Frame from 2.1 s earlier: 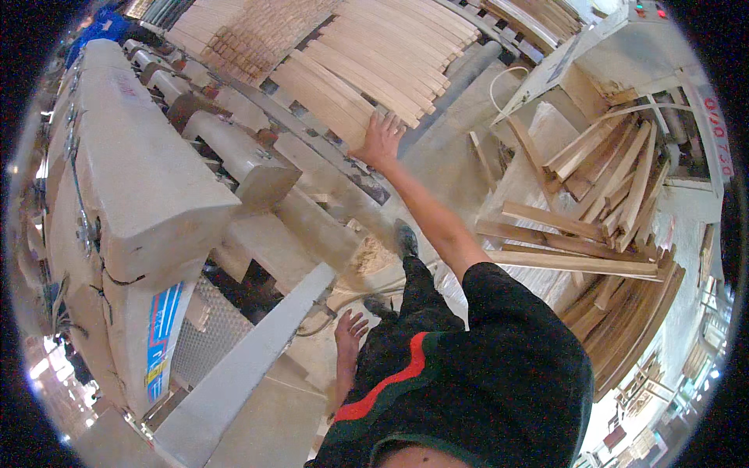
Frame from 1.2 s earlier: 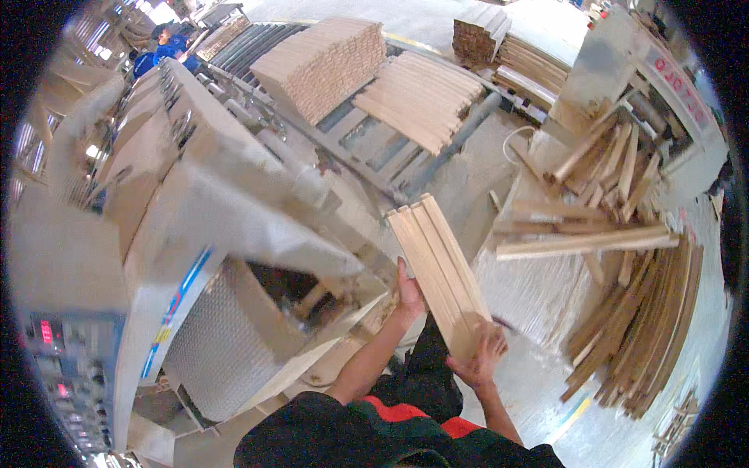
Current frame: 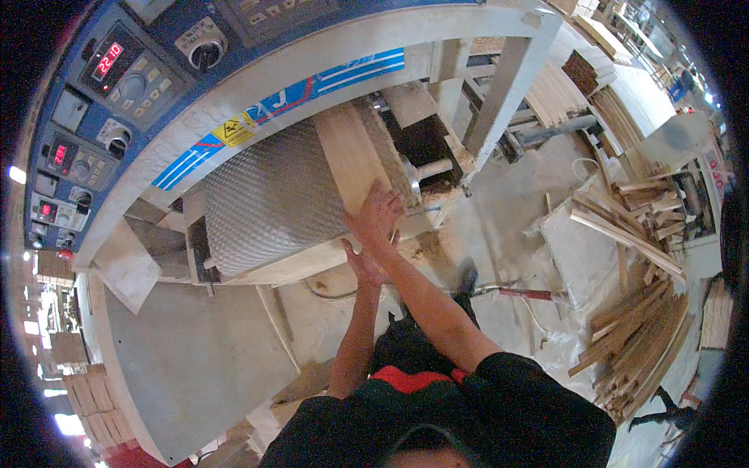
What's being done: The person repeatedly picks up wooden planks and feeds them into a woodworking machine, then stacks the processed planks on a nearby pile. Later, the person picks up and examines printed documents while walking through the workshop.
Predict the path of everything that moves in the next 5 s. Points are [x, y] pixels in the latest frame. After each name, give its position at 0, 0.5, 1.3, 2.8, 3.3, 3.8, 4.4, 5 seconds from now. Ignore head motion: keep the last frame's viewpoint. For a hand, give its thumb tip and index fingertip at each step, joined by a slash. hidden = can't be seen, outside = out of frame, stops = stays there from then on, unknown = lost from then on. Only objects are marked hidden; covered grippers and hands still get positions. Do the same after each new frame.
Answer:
bundle of short pale wooden slats: [356, 158] [345, 151] [338, 137] [338, 137] hidden hidden hidden hidden
bundle of short pale wooden slats: [544, 103] [544, 103] [544, 103] [537, 88] [545, 239] [420, 223] [352, 218] [341, 207]
left hand: [341, 240]/[375, 218] [350, 247]/[382, 233] [391, 231]/[402, 232] [487, 189]/[490, 201] [507, 192]/[521, 208] [350, 229]/[374, 207] [362, 259]/[371, 246] [362, 242]/[360, 235]
right hand: [350, 214]/[383, 180] [339, 198]/[377, 168] [451, 198]/[459, 190] [523, 126]/[544, 116] [514, 297]/[548, 276] [476, 319]/[494, 263] [382, 273]/[399, 230] [383, 253]/[387, 227]

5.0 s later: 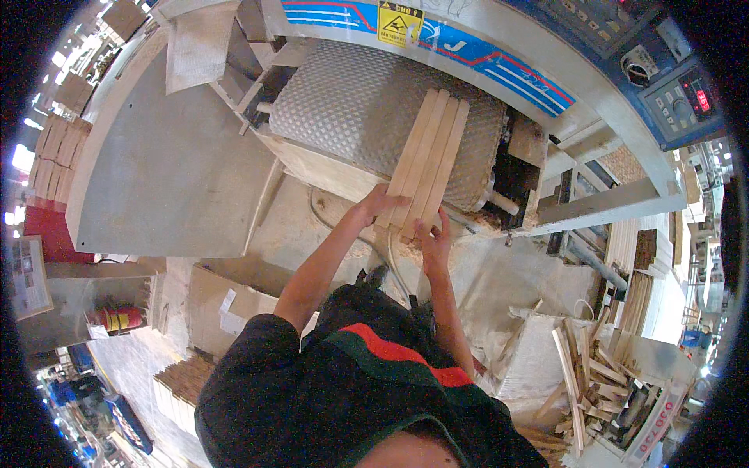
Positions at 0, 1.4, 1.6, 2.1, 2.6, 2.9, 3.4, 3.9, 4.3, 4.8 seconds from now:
bundle of short pale wooden slats: [427, 161] [439, 137] [443, 138] [452, 130] [452, 130] [452, 130] hidden hidden hidden hidden
long curved wooden slat: hidden hidden hidden [569, 388] [569, 388] [567, 384] [567, 378] [580, 377] [589, 387] [549, 454]
long curved wooden slat: hidden hidden hidden hidden hidden hidden hidden [569, 387] [554, 380] [572, 380]
left hand: [410, 201]/[409, 195] [414, 173]/[421, 175] [390, 180]/[410, 185] [369, 229]/[368, 226] [407, 221]/[405, 225] [443, 240]/[436, 238] [565, 303]/[558, 305] [545, 332]/[544, 329] [531, 364]/[540, 360] [543, 379]/[547, 371]
right hand: [418, 224]/[437, 209] [436, 192]/[443, 186] [447, 211]/[445, 212] [517, 255]/[518, 259] [592, 253]/[601, 258] [576, 314]/[574, 323] [561, 322]/[556, 333] [548, 328]/[545, 338] [561, 349]/[555, 359] [524, 435]/[521, 443]

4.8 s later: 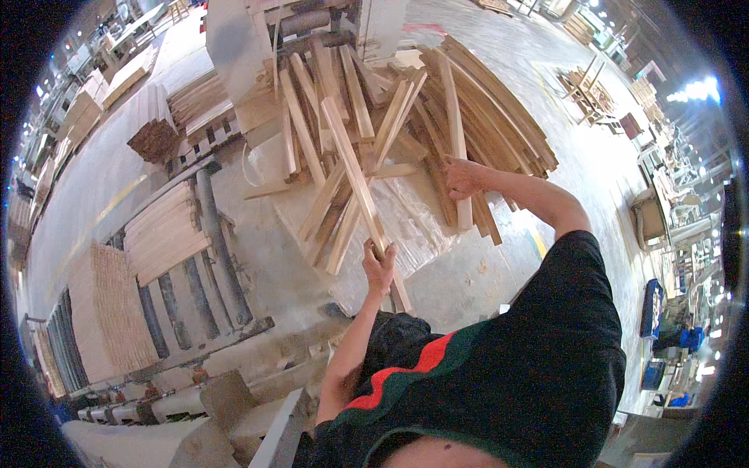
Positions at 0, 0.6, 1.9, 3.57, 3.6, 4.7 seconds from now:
bundle of short pale wooden slats: [171, 249] [171, 249] [171, 249] [172, 258] [173, 258] [194, 275]
long curved wooden slat: [362, 193] [417, 171] [437, 182] hidden hidden hidden
pair of long wooden slats: [377, 164] [377, 164] [414, 147] hidden hidden hidden
left hand: [394, 247]/[378, 240] [407, 227]/[404, 218] [435, 233]/[417, 230] [242, 339]/[243, 341] [243, 340]/[244, 341] [240, 329]/[243, 319]
right hand: [455, 196]/[463, 187] [421, 230]/[426, 222] [435, 227]/[431, 229] [201, 261]/[192, 221] [201, 261]/[192, 222] [231, 302]/[216, 262]

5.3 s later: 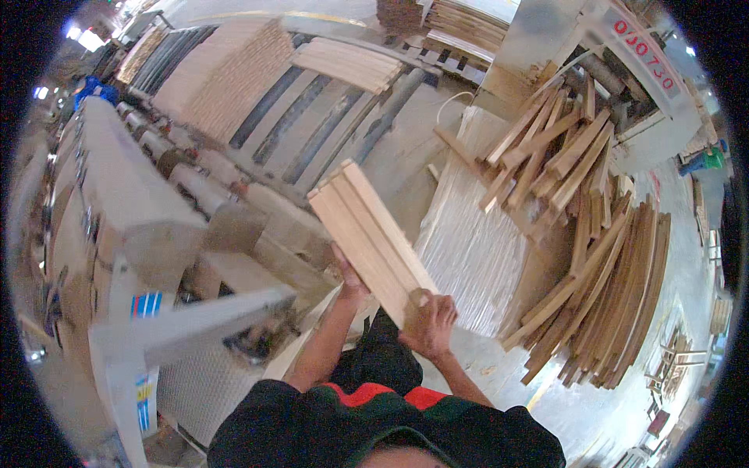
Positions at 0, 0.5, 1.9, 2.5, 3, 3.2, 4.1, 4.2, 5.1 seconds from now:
bundle of short pale wooden slats: [374, 248] [288, 375] [207, 346] [192, 355] [192, 355] [192, 355] [192, 355] hidden hidden
wide bundle of short pale wooden slats: [348, 64] [348, 64] [348, 64] [348, 64] [352, 61] [348, 64] [349, 74] [348, 75] [351, 140]
left hand: [333, 245]/[366, 227] [274, 401]/[275, 367] [267, 401]/[276, 381] [299, 346]/[305, 338] [310, 366]/[311, 367] [316, 376]/[313, 372] [341, 172]/[337, 176] [342, 143]/[343, 150] [357, 198]/[358, 203]
right hand: [401, 335]/[430, 295] [378, 415]/[375, 390] [226, 399]/[218, 376] [344, 174]/[363, 150] [366, 86]/[397, 68] [356, 95]/[388, 72] [377, 73]/[388, 67] [375, 76]/[384, 71] [382, 172]/[384, 169]

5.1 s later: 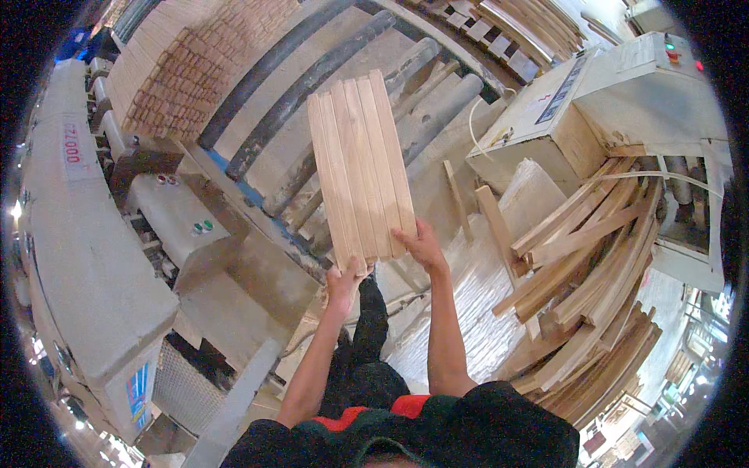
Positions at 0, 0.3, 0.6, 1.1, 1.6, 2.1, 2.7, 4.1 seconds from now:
wide bundle of short pale wooden slats: [362, 170] [358, 183] [359, 183] [360, 184] [383, 246] outside [244, 463] [204, 432]
left hand: [357, 256]/[357, 253] [356, 262]/[358, 257] [350, 250]/[353, 247] [364, 245]/[359, 239] [370, 310]/[366, 290] [353, 433]/[352, 409] [290, 443]/[280, 429] [230, 412]/[229, 400]
right hand: [395, 230]/[397, 217] [398, 245]/[398, 232] [405, 224]/[402, 217] [392, 231]/[393, 221] [402, 304]/[404, 290] [381, 434]/[385, 427] [301, 449]/[299, 437] [244, 405]/[241, 393]

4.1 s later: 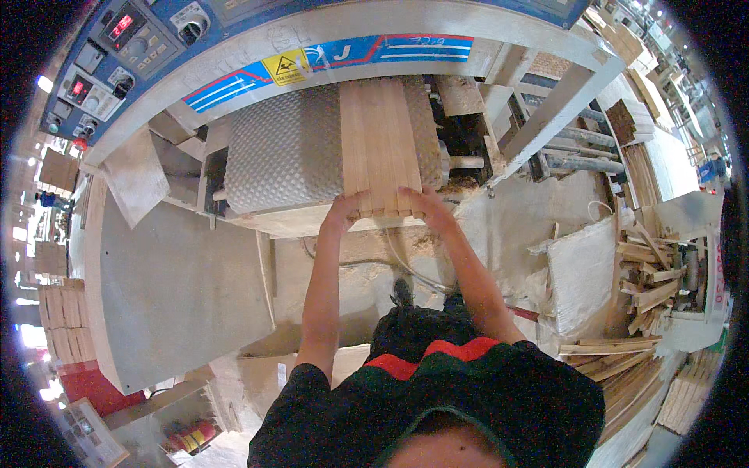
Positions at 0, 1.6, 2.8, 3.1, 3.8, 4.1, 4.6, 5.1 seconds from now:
wide bundle of short pale wooden slats: [379, 146] [443, 115] [443, 115] [443, 115] [443, 115] hidden hidden hidden
bunch of long curved wooden slats: hidden [645, 280] [629, 309] [626, 336] [619, 360] [628, 353] stops
left hand: [365, 193]/[363, 191] [381, 279]/[380, 280] [411, 247]/[406, 247] [417, 242]/[412, 242] [417, 243]/[413, 242] [415, 249]/[410, 250] [421, 250]/[417, 252] [417, 252]/[415, 255]
right hand: [403, 195]/[399, 189] [583, 268]/[574, 257] [603, 318]/[597, 305] [598, 344]/[591, 339] [588, 359]/[586, 380] [603, 357]/[601, 378] [611, 349]/[606, 353] [587, 317]/[586, 320]

